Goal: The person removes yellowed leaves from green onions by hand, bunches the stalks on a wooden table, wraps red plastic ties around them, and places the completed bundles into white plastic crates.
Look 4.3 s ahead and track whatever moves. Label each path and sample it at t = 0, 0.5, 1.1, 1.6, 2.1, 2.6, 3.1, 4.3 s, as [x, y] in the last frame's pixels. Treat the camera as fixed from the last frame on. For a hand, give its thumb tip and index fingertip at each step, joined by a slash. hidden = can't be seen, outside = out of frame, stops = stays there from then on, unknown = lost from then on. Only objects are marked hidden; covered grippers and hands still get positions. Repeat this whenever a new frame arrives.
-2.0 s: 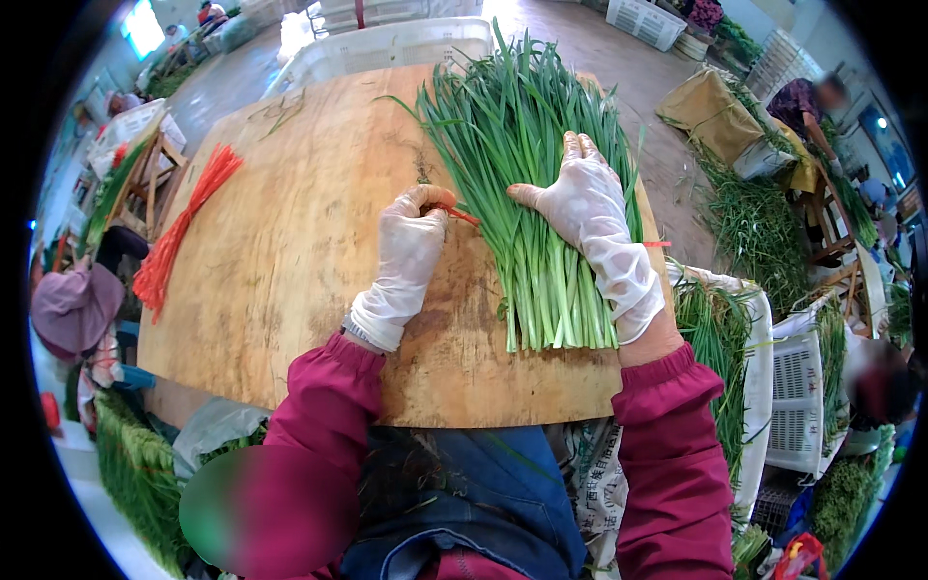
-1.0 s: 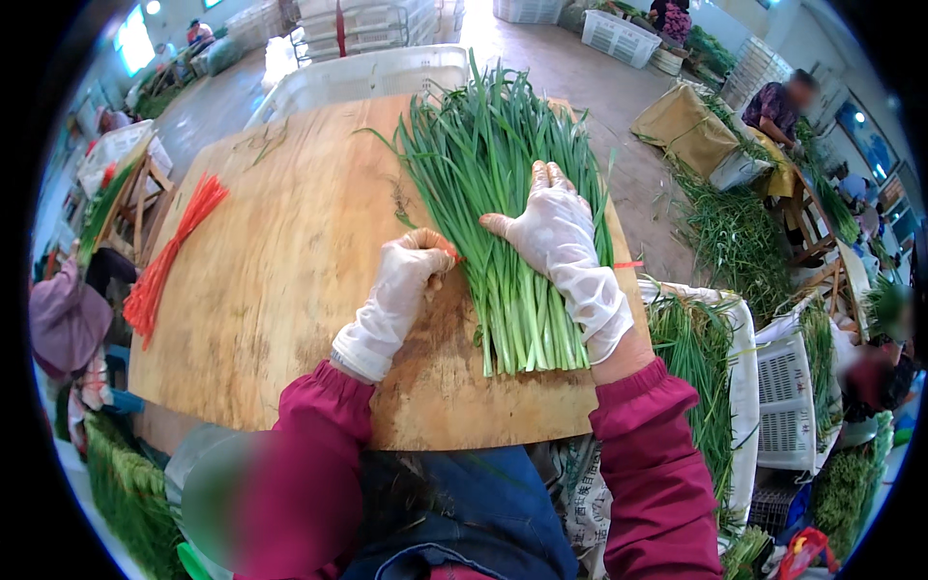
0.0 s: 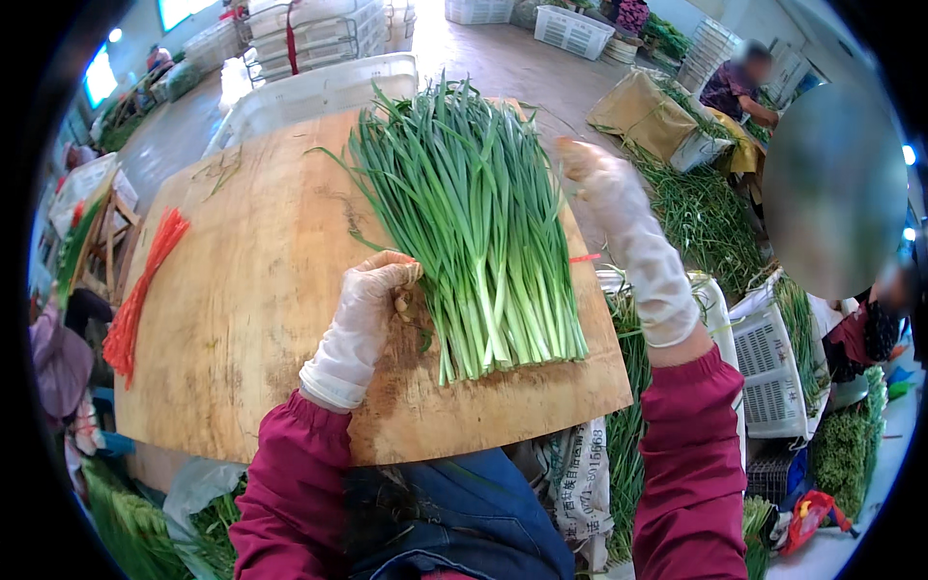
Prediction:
bunch of green onions: [476, 232] [476, 232] [476, 232] [476, 232] [433, 243] [422, 241] [422, 235] [420, 245]
red plastic tie: [583, 258] [579, 256] [583, 240] [580, 225] [455, 250] [411, 271] [381, 260] [356, 275]
left hand: [406, 269]/[407, 267] [397, 276]/[403, 277] [395, 272]/[401, 271] [392, 243]/[394, 254] [381, 222]/[375, 233] [369, 284]/[364, 282] [372, 274]/[362, 274] [351, 273]/[355, 275]
right hand: [555, 145]/[564, 150] [568, 267]/[582, 246] [576, 246]/[575, 247] [577, 231]/[575, 235] [467, 267]/[475, 262] [409, 289]/[413, 294] [382, 279]/[385, 279] [358, 278]/[369, 270]

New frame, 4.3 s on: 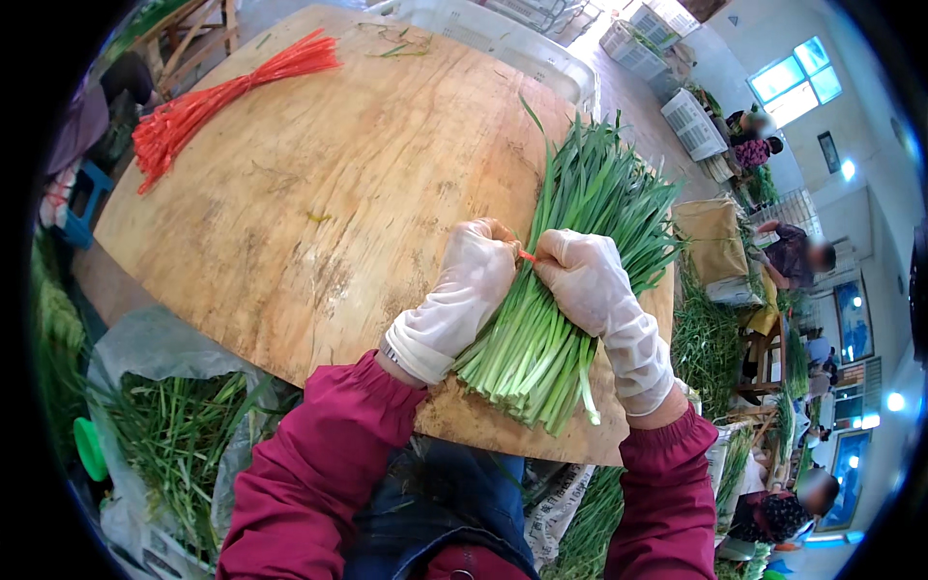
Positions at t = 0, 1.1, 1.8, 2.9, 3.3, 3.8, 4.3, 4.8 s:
bunch of green onions: [573, 261] [580, 263] [576, 267] [575, 271] [574, 273] [582, 280] [588, 276] [593, 279]
red plastic tie: [525, 255] [535, 260] [539, 261] [533, 260] [541, 258] [574, 292] [585, 292] [589, 297]
left hand: [514, 247]/[515, 251] [535, 258]/[535, 257] [522, 248]/[514, 249] [532, 260]/[538, 240] [528, 265]/[535, 255] [532, 265]/[532, 260] [544, 273]/[543, 267] [551, 277]/[552, 274]
right hand: [537, 263]/[547, 262] [546, 261]/[546, 262] [555, 268]/[547, 261] [541, 267]/[550, 232] [544, 262]/[559, 221] [560, 371]/[574, 373] [575, 364]/[585, 365] [581, 357]/[580, 361]

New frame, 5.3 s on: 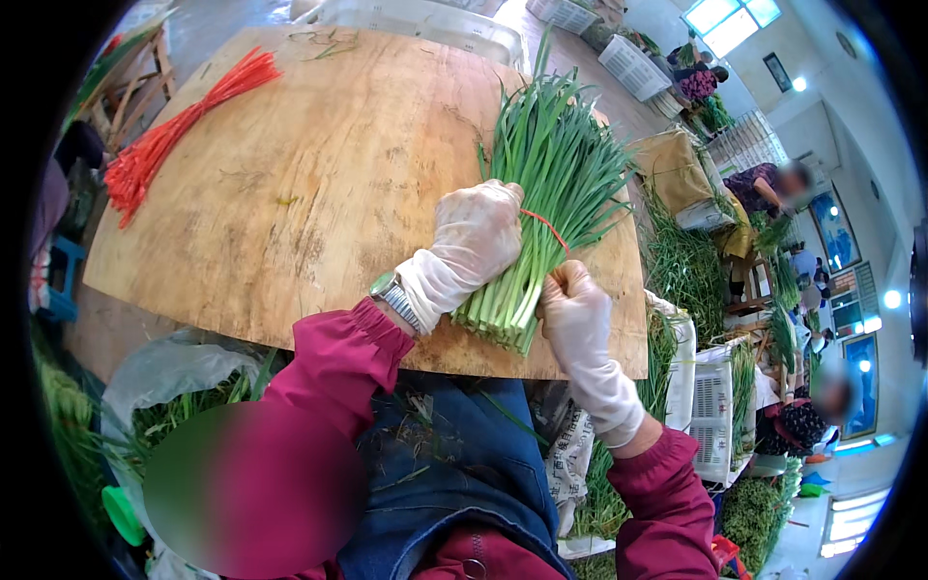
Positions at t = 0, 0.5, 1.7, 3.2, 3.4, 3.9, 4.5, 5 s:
bunch of green onions: [542, 206] [540, 203] [542, 196] [659, 136] [634, 134] [641, 129] [433, 210] [439, 206]
red plastic tie: [545, 223] [541, 217] [532, 214] [593, 218] [597, 223] [609, 238] [547, 242] [538, 246]
left hand: [505, 211]/[507, 207] [504, 209]/[503, 204] [487, 194]/[484, 196] [550, 194]/[561, 182] [536, 211]/[540, 204] [551, 225]/[553, 216] [515, 288]/[520, 285] [506, 274]/[508, 279]
right hand: [538, 279]/[545, 284] [513, 335]/[534, 312] [615, 245]/[592, 264] [678, 154]/[686, 138] [677, 134]/[686, 124] [685, 120]/[673, 104] [522, 123]/[538, 105] [535, 269]/[560, 196]

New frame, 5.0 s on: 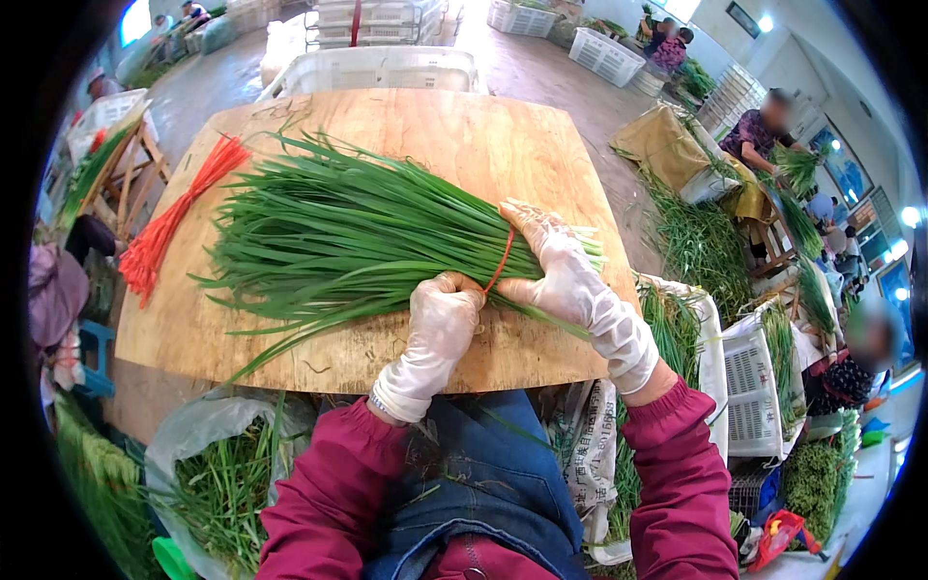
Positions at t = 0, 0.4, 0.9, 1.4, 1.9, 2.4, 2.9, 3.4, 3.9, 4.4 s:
bunch of green onions: [399, 244] [403, 239] [407, 233] [413, 248] [435, 242] [432, 247] [450, 216] [430, 235] [413, 240] [420, 251]
red plastic tie: [503, 258] [498, 264] [508, 236] [501, 268] [478, 277] [457, 284] [462, 270] [465, 292] [495, 263] [491, 294]
left hand: [478, 292]/[481, 296] [481, 288]/[485, 294] [491, 270]/[499, 272] [498, 277]/[500, 283] [483, 270]/[484, 283] [422, 276]/[418, 289] [440, 284]/[438, 298] [456, 310]/[448, 303] [480, 286]/[486, 292] [474, 302]/[473, 317]
right hand: [499, 282]/[512, 205] [481, 282]/[505, 201] [485, 266]/[504, 199] [497, 264]/[503, 214] [477, 276]/[495, 217] [454, 274]/[483, 217] [477, 246]/[497, 193] [477, 295]/[489, 223] [495, 282]/[512, 207] [505, 270]/[515, 229]

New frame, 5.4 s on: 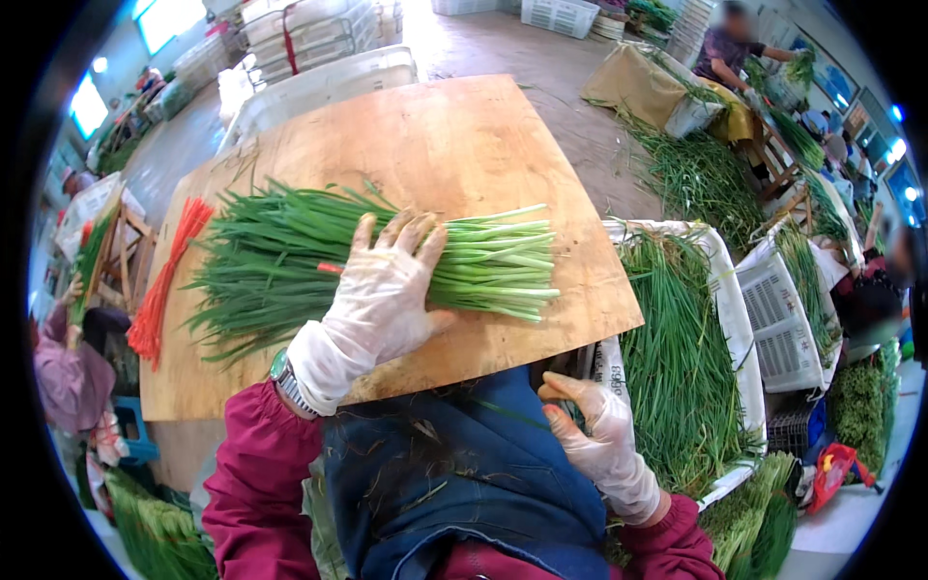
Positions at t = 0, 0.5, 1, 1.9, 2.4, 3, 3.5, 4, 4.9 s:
bunch of green onions: [362, 268] [371, 240] [607, 286] [675, 430] [626, 398] [689, 448] [691, 569] hidden outside
red plastic tie: [332, 268] [425, 272] [610, 285] [739, 398] [727, 312] [728, 425] [741, 555] outside outside
left hand: [440, 315]/[433, 222] [390, 271]/[399, 183] [662, 327]/[619, 187] [526, 473]/[536, 444] [522, 240]/[519, 219] [675, 472]/[664, 402] [651, 536]/[663, 478] [575, 476]/[579, 458] [555, 438]/[564, 423]
right hand: [543, 413]/[551, 375] [464, 407]/[465, 360] [626, 408]/[527, 260] [721, 439]/[706, 417] [729, 375]/[704, 353] [709, 455]/[703, 425] outside/[743, 555] unknown

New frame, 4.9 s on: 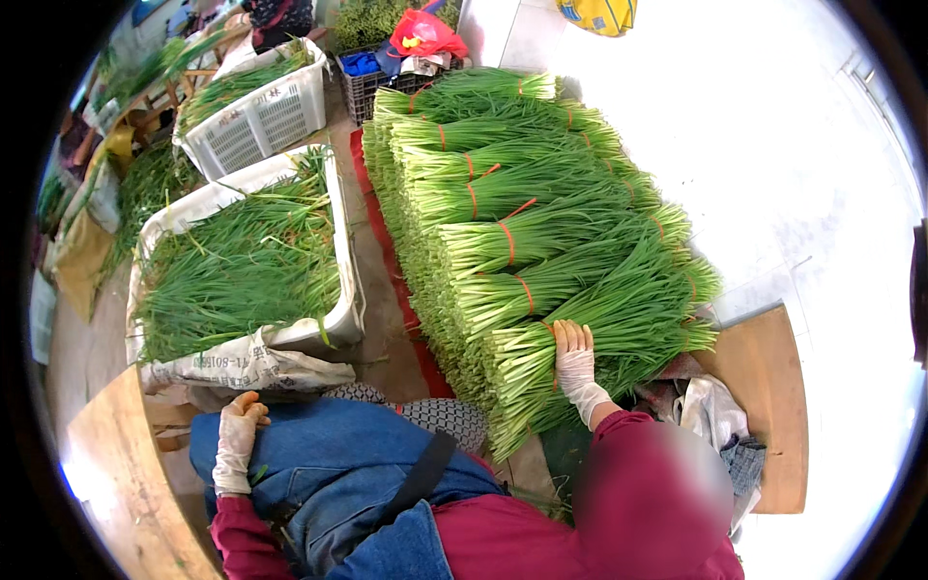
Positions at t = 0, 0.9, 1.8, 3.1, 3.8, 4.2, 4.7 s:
red plastic tie: hidden hidden hidden outside [112, 414] [116, 432] [118, 474]
left hand: [259, 408]/[255, 394] outside outside outside [168, 530]/[161, 523] [179, 556]/[186, 564] outside
right hand: [559, 347]/[558, 322] [241, 467]/[227, 465] [254, 562]/[253, 566] outside [122, 418]/[123, 423] [140, 448]/[141, 449] [142, 526]/[145, 531]

